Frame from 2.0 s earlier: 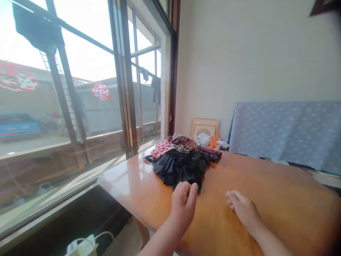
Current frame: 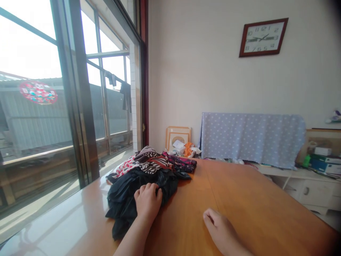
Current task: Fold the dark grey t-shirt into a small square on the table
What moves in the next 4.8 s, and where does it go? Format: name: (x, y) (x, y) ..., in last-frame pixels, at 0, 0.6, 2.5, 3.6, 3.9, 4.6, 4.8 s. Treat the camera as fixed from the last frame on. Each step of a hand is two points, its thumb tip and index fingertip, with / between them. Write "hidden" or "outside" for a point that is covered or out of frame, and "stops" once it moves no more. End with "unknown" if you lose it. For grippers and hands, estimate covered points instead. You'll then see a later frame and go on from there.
dark grey t-shirt: (182, 175) (182, 175) hidden (185, 186) (196, 201) (200, 211) (205, 212)
left hand: (160, 190)/(160, 191) (160, 189)/(160, 190) (158, 190)/(160, 190) (158, 191)/(158, 188) (160, 190)/(159, 188) (160, 191)/(156, 184) (157, 189)/(154, 183)
right hand: (205, 218)/(208, 226) (192, 195)/(193, 198) unknown

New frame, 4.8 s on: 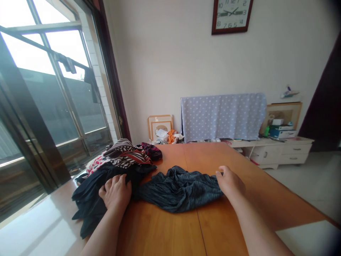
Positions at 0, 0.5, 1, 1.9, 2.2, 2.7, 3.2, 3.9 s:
dark grey t-shirt: (178, 190) (183, 191) (184, 191) (180, 190) (180, 191) (181, 191) (186, 189) (184, 187)
left hand: (130, 180)/(128, 176) (136, 179)/(133, 174) (156, 166)/(158, 158) (146, 163)/(145, 165) (144, 163)/(142, 162) (153, 164)/(153, 162) (173, 173)/(173, 173) (165, 178)/(162, 183)
right hand: (217, 172)/(219, 169) (195, 181)/(195, 175) (194, 189)/(192, 181) (193, 189)/(191, 181) (193, 189)/(191, 181) (194, 189)/(191, 181) (202, 179)/(200, 182) (218, 169)/(215, 167)

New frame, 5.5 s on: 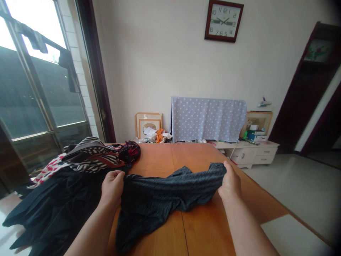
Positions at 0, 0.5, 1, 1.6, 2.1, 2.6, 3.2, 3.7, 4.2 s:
dark grey t-shirt: (163, 197) (167, 196) (164, 197) (171, 212) (173, 224) (173, 223) (170, 219) (170, 220) (169, 211)
left hand: (125, 172)/(124, 173) (146, 183)/(141, 179) (139, 181)/(138, 181) (137, 188)/(145, 195) (149, 190)/(147, 182) (141, 181)/(142, 183) (137, 175)/(135, 179) (138, 192)/(135, 193) (132, 176)/(132, 173)
right hand: (224, 163)/(221, 162) (192, 181)/(194, 173) (197, 185)/(196, 187) (216, 165)/(203, 171) (195, 183)/(197, 182) (204, 176)/(205, 176) (219, 168)/(220, 166) (195, 187)/(195, 185) (201, 169)/(201, 168)

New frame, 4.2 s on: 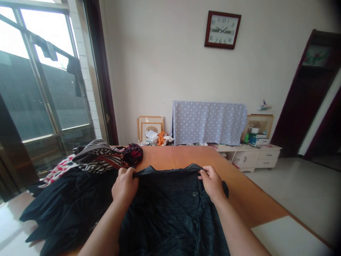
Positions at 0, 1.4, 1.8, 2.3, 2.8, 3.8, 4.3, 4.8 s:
dark grey t-shirt: (172, 211) outside hidden outside (185, 204) (177, 190) (180, 198) (181, 194)
right hand: (202, 171)/(202, 171) outside unknown

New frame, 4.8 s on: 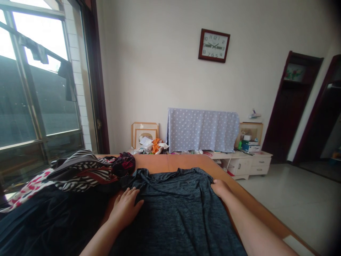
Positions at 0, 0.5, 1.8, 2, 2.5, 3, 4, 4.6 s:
dark grey t-shirt: (176, 213) (172, 212) (176, 212) (176, 212) (172, 209) (172, 208) (172, 206) (174, 202)
right hand: (209, 184)/(211, 187) (197, 174)/(195, 171) unknown

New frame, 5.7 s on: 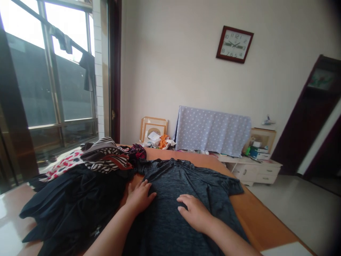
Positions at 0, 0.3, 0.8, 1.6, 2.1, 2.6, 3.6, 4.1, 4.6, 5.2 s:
dark grey t-shirt: (181, 203) (181, 203) (181, 203) (190, 210) (190, 209) (191, 211) (187, 213) (184, 210) (184, 212) (186, 213)
left hand: (155, 193)/(152, 186) (155, 194)/(151, 185) (152, 221)/(151, 208) outside/(139, 245) outside outside outside outside outside outside
right hand: (180, 208)/(176, 201) (203, 218)/(197, 209) (254, 234)/(248, 231) outside outside outside outside outside outside outside

